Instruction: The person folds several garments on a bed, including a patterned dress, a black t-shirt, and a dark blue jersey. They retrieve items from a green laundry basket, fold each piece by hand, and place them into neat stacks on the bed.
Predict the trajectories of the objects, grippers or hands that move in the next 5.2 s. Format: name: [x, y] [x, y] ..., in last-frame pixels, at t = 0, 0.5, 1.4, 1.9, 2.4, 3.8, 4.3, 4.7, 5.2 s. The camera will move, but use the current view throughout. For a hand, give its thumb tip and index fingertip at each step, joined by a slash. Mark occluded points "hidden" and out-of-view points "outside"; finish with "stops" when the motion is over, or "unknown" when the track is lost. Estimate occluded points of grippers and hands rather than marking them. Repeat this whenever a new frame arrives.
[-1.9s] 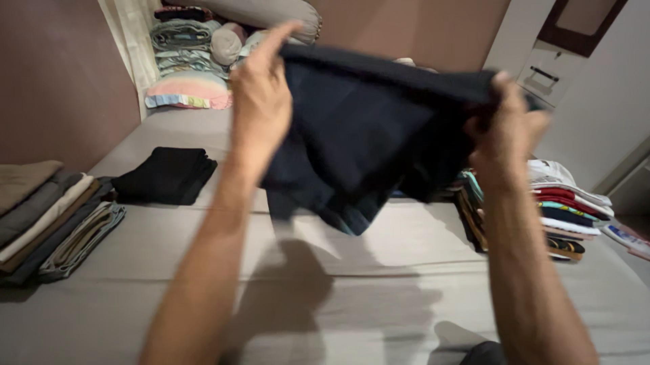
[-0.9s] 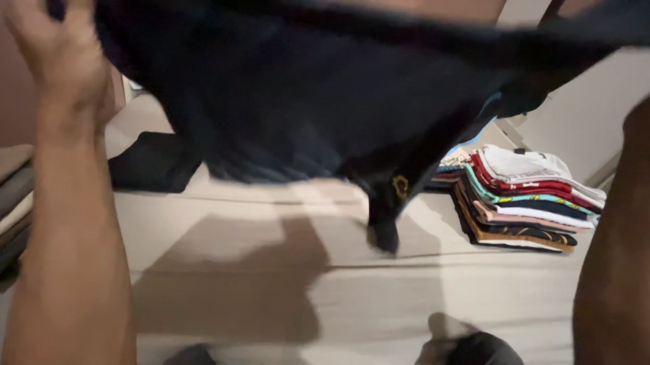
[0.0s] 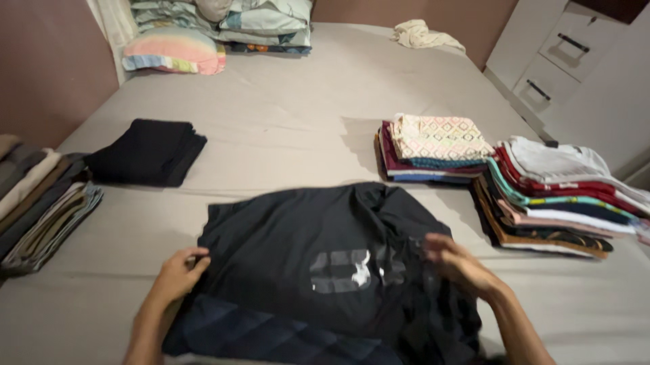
dark blue sports jersey: [325, 274] [337, 255] [328, 252] [324, 263] [332, 272] [327, 270] [335, 266] [328, 260] [323, 264]
left hand: [206, 260]/[203, 251] [212, 214]/[203, 212] [207, 200]/[185, 194] [209, 238]/[197, 230] [228, 339]/[224, 319] [181, 310]/[169, 310] [279, 270]/[266, 272] [403, 237]/[389, 223] [379, 221]/[371, 217]
right hand: [439, 258]/[428, 241] [428, 236]/[431, 227] [387, 188]/[396, 162] [435, 220]/[441, 214] [445, 318]/[432, 310] [472, 303]/[478, 310] [490, 296]/[487, 304] [486, 317]/[485, 308] [468, 291]/[475, 300]

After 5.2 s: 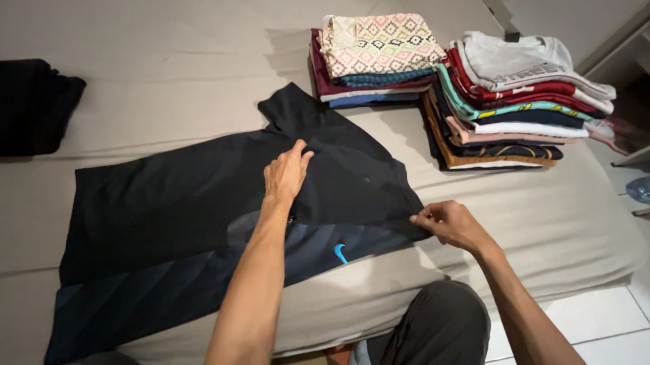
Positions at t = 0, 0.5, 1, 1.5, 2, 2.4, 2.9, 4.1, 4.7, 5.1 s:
dark blue sports jersey: [244, 213] [258, 205] [244, 216] [259, 210] [250, 210] [245, 206] [239, 206] [256, 210] [249, 208] [252, 223]
left hand: [310, 152]/[302, 147] [210, 224]/[211, 218] [69, 293]/[41, 288] [81, 294]/[72, 276] [76, 291]/[40, 272] [271, 195]/[260, 199] [290, 222]/[292, 214] [105, 172]/[88, 151] [64, 222]/[58, 209] [60, 256]/[60, 243]
right hand: [413, 222]/[421, 229] [362, 209]/[365, 186] [327, 215]/[338, 182] [391, 195]/[403, 189] [393, 194]/[408, 196] [351, 161]/[358, 155] [380, 190]/[373, 186] [336, 109]/[349, 107] [369, 140]/[373, 137] [381, 162]/[383, 155]

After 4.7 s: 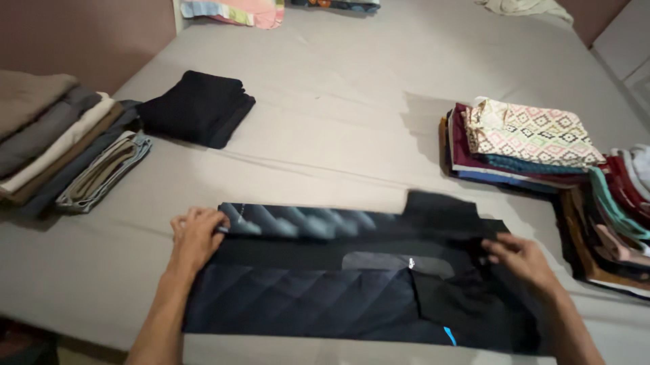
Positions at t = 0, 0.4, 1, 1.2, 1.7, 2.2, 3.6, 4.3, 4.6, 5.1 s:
dark blue sports jersey: [361, 272] [361, 287] [366, 291] [350, 293] [344, 285] [348, 291] [350, 288] [356, 288] stops
left hand: [221, 234]/[223, 223] [212, 262]/[217, 251] [249, 258]/[247, 235] [310, 233]/[303, 229] [426, 220]/[415, 217] [421, 247]/[415, 228] [374, 255]/[374, 232] [422, 279]/[421, 263] [411, 269]/[415, 264] [405, 276]/[418, 267]
right hand: [486, 244]/[487, 240] [494, 269]/[494, 261] [487, 247]/[489, 258] [483, 252]/[488, 263] [493, 278]/[490, 283] [480, 258]/[485, 261] [522, 251]/[520, 252] [479, 278]/[490, 281] [497, 286]/[501, 284] [493, 290]/[493, 284]

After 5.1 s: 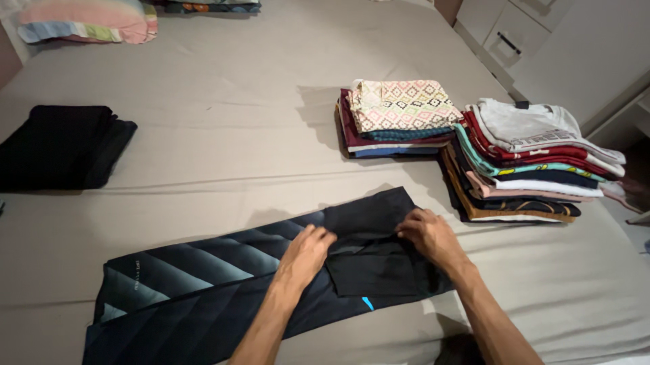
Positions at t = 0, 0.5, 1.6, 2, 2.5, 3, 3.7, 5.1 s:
dark blue sports jersey: [279, 279] [288, 272] [294, 271] [288, 274] [295, 279] [296, 280] [301, 275] [342, 265]
left hand: [324, 249]/[333, 237] [238, 229]/[233, 223] [121, 253]/[110, 258] [136, 311]/[138, 291] [136, 299]/[136, 285] [137, 318]/[131, 296] [115, 296]/[100, 315] [291, 291]/[287, 267]
right hand: [400, 238]/[399, 233] [408, 186]/[417, 182] [358, 258]/[358, 231] [384, 251]/[384, 234] [401, 255]/[399, 239] [310, 274]/[311, 244] [299, 276]/[313, 240] [318, 266]/[316, 253]

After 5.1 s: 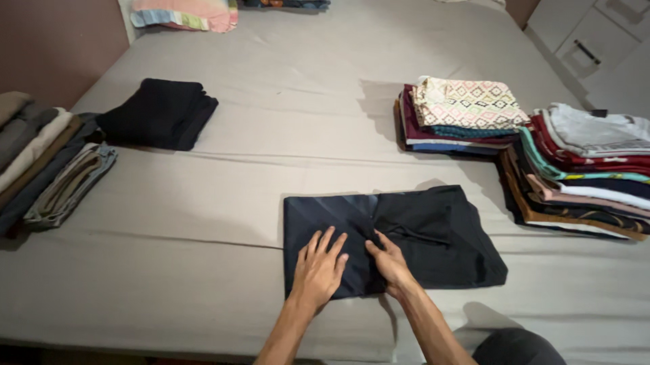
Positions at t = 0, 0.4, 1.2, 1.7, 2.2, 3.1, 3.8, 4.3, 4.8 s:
dark blue sports jersey: [391, 243] [392, 247] [391, 248] [400, 243] [434, 239] [440, 240] [433, 249] [418, 266] [366, 254]
left hand: [343, 257]/[341, 236] [332, 249]/[321, 231] [296, 222]/[283, 233] [325, 218]/[318, 217] [393, 279]/[373, 236] [469, 296]/[470, 259] [469, 281]/[472, 267] [364, 259]/[370, 239] [325, 205]/[317, 208]
right hand: [367, 242]/[364, 232] [373, 233]/[384, 222] [343, 235]/[361, 210] [342, 221]/[348, 213] [385, 195]/[379, 195] [477, 230]/[487, 237] [440, 209]/[446, 198] [482, 227]/[464, 235] [403, 225]/[406, 238]

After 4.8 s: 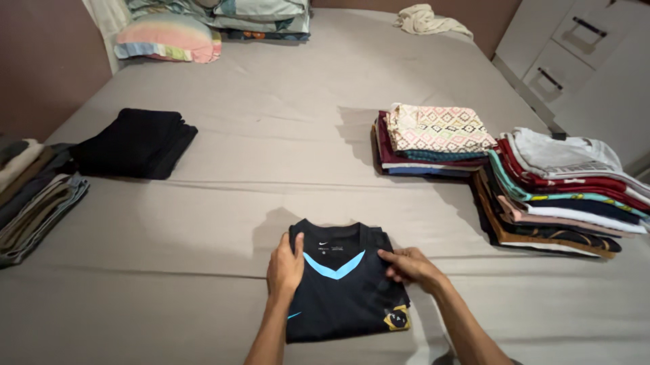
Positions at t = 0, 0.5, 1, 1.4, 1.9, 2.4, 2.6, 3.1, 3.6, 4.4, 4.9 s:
dark blue sports jersey: [345, 282] [351, 285] [344, 282] [349, 285] [354, 291] [354, 291] [354, 291] [354, 285] [535, 191] [614, 162] [598, 160]
left hand: [300, 234]/[293, 236] [288, 251]/[285, 246] [288, 327]/[288, 343] [298, 339]/[293, 356] [308, 334]/[297, 335] [339, 284]/[316, 255] [318, 265]/[298, 243] [318, 271]/[303, 266] [490, 153]/[463, 138] [558, 146]/[522, 135] [605, 160]/[576, 146]
right hand: [381, 252]/[384, 265] [387, 235]/[392, 231] [400, 310]/[411, 319] [411, 326]/[414, 325] [415, 301]/[424, 283] [376, 268]/[382, 236] [377, 256]/[385, 229] [390, 271]/[408, 264] [598, 168]/[590, 168] outside [595, 163]/[594, 156]

